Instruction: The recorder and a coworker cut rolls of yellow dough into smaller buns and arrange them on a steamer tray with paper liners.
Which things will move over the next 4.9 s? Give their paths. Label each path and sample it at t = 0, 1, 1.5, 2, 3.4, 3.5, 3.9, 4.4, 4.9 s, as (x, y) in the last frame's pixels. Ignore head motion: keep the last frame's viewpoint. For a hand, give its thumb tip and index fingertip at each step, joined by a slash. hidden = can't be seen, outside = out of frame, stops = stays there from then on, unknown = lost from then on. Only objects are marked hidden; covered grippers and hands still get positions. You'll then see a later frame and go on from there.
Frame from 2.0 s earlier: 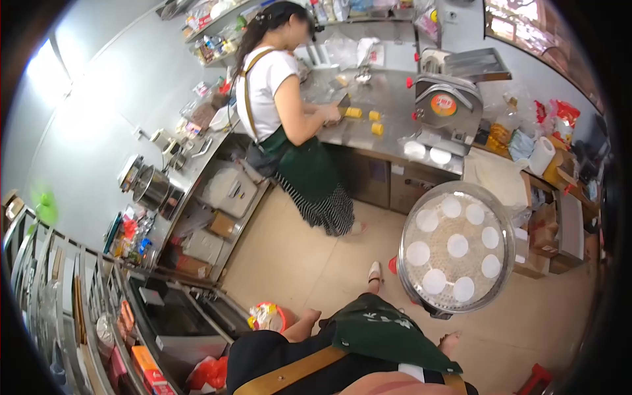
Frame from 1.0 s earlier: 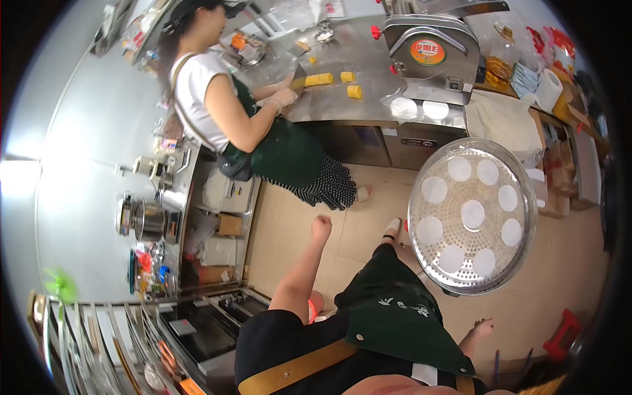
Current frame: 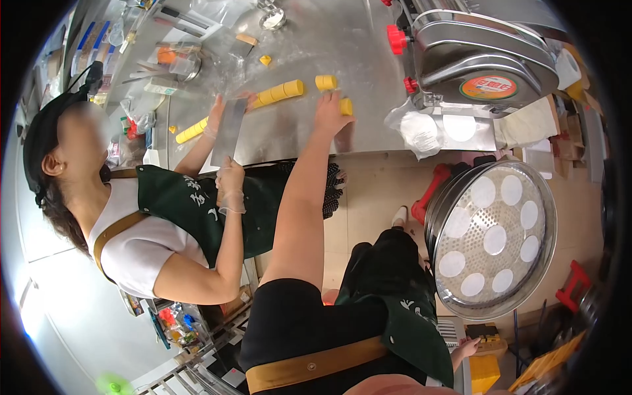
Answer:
yellow dough bun: (346, 107) (348, 118) (328, 188) (321, 198) (444, 252) (451, 253) (444, 261) (468, 249) (511, 195)
yellow dough bun: (326, 82) (326, 82) (325, 83) (329, 87) (489, 291) (500, 279) (528, 220) stops
left hand: (352, 119)/(339, 92) (360, 130)/(348, 112) (345, 201)/(332, 185) (338, 208)/(326, 198) (440, 250)/(436, 233) (446, 251)/(443, 233) (439, 261)/(432, 247) (462, 253)/(455, 236) (503, 200)/(504, 182)
right hand: (481, 336)/(473, 337) (454, 213)/(461, 200) (341, 96)/(333, 71) (338, 96)/(330, 78) (478, 286)/(496, 281) (491, 274)/(508, 270) (520, 219)/(534, 211) (519, 213)/(533, 206) (504, 278)/(519, 269)

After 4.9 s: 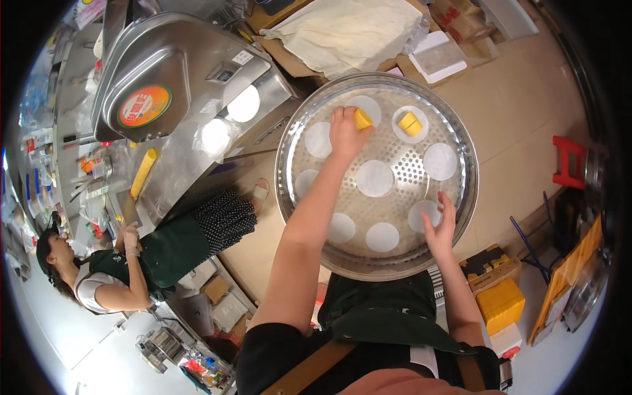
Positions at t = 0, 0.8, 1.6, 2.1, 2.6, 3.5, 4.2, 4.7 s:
yellow dough bun: hidden hidden (148, 159) (148, 159) (153, 156) (161, 163) (366, 202) (444, 159)
yellow dough bun: hidden hidden (141, 168) (141, 168) (150, 162) (149, 165) (238, 228) (300, 266)
left hand: (371, 128)/(357, 110) (352, 149)/(338, 124) (214, 217)/(197, 211) (160, 167)/(143, 159) (167, 164)/(159, 151) (164, 165)/(156, 157) (250, 236)/(246, 219) (305, 273)/(302, 256)
right hand: (425, 214)/(443, 193) (408, 226)/(427, 208) (375, 214)/(390, 195) (186, 177)/(172, 160) (170, 155)/(157, 143) (177, 165)/(168, 148) (361, 204)/(384, 189) (436, 161)/(459, 151)

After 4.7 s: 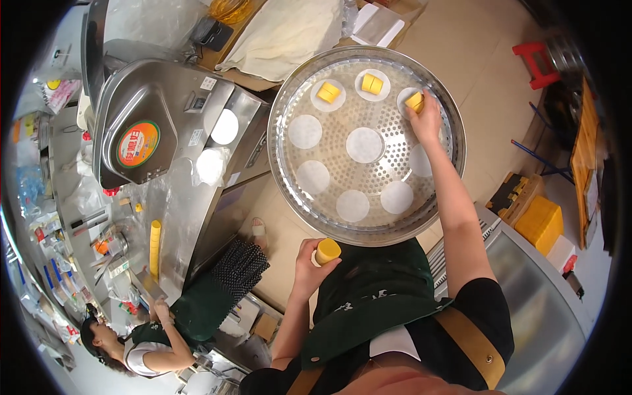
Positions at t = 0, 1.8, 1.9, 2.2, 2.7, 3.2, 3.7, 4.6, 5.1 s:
yellow dough bun: (327, 251) (365, 144) stops
left hand: (337, 260)/(326, 243) (373, 132)/(360, 104) (374, 120)/(355, 95) (376, 95)/(352, 80) (372, 97)/(355, 81) (361, 98)/(368, 74) (354, 165)/(328, 142) (333, 142)/(326, 124) (349, 129)/(333, 109)
right hand: (410, 108)/(425, 90) (415, 204)/(432, 182) (415, 204)/(432, 182) (407, 188)/(417, 165) (380, 126)/(381, 116) (381, 129)/(381, 120) (381, 133)/(385, 129) (335, 102)/(340, 75) (346, 96)/(333, 82)

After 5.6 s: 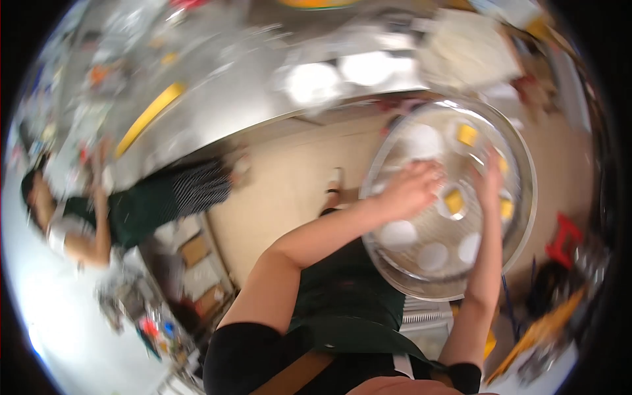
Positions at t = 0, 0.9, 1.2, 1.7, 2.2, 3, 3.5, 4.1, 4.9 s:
yellow dough bun: (173, 94) (173, 94) (176, 95) (179, 96) (176, 99) (191, 102) (301, 190) (473, 246) (480, 250)
yellow dough bun: hidden (169, 100) (179, 100) (181, 100) (177, 103) (175, 106) (244, 194) (352, 246) (420, 161)
left hand: (430, 198)/(438, 175) (184, 113)/(162, 100) (185, 108)/(175, 91) (186, 107)/(182, 93) (183, 107)/(181, 95) (185, 113)/(178, 100) (250, 204)/(250, 182) (344, 251)/(354, 230) (410, 169)/(419, 148)
right hand: (474, 167)/(488, 144) (214, 112)/(205, 92) (194, 99)/(184, 80) (193, 101)/(184, 87) (194, 100)/(182, 89) (203, 110)/(199, 94) (291, 201)/(312, 181) (463, 240)/(476, 245) (457, 252)/(475, 264)

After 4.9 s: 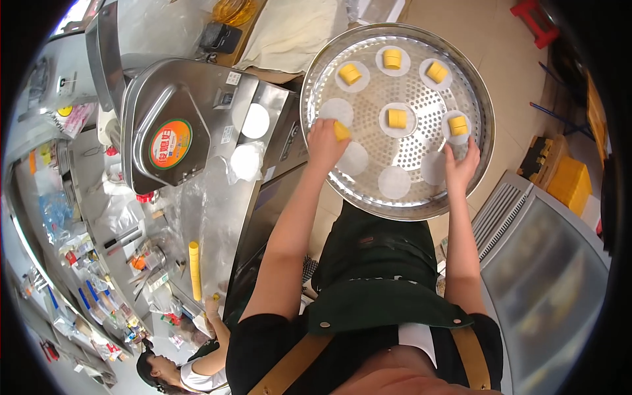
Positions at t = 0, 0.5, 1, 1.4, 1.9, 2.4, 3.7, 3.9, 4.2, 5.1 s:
yellow dough bun: (341, 130) (337, 112) stops
yellow dough bun: (194, 247) (194, 247) (194, 247) (194, 247) (194, 247) (194, 247) (194, 247) (196, 247) (201, 245) (215, 239)
left hand: (348, 140)/(336, 122) (348, 117)/(328, 109) (362, 141)/(338, 123) (386, 174)/(372, 154) (387, 177)/(375, 159) (373, 194)/(361, 180) (209, 255)/(193, 256) (209, 249)/(193, 245) (211, 249)/(200, 242) (213, 254)/(201, 249)
right hand: (448, 147)/(471, 138) (447, 175)/(465, 163) (452, 152)/(472, 137) (445, 130)/(464, 118) (450, 129)/(466, 121) (447, 126)/(465, 117) (214, 244)/(200, 240) (208, 243)/(193, 238) (210, 242)/(199, 240) (220, 245)/(216, 233)

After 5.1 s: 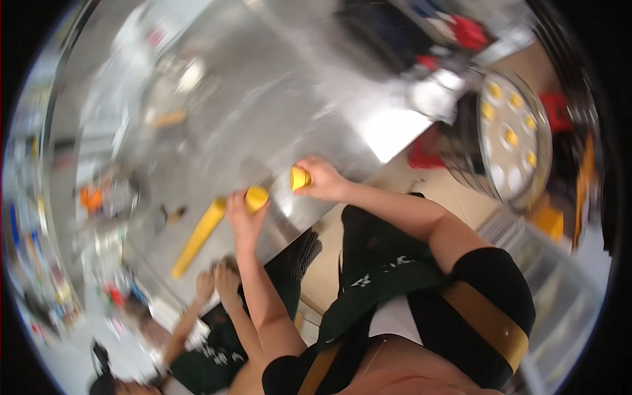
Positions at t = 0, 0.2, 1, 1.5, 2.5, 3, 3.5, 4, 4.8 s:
yellow dough bun: (300, 178) (402, 171) (508, 177) (510, 179) (518, 181) (518, 181) (511, 178) (515, 179) (523, 187)
yellow dough bun: (256, 198) (322, 194) (478, 181) (496, 170) (491, 177) (489, 179) hidden hidden hidden
left hand: (267, 204)/(250, 192) (330, 204)/(319, 186) (472, 193)/(479, 174) (490, 177)/(498, 163) (484, 179)/(491, 180) (485, 192)/(488, 167) (496, 191)/(504, 175) (502, 194)/(508, 180) (308, 216)/(288, 216)
right hand: (300, 191)/(298, 171) (391, 183)/(398, 161) (502, 174)/(508, 179) (501, 177)/(512, 183) (521, 208)/(529, 206) (508, 190)/(517, 178) (502, 184)/(508, 176) (505, 183)/(514, 176) (484, 162)/(489, 149)

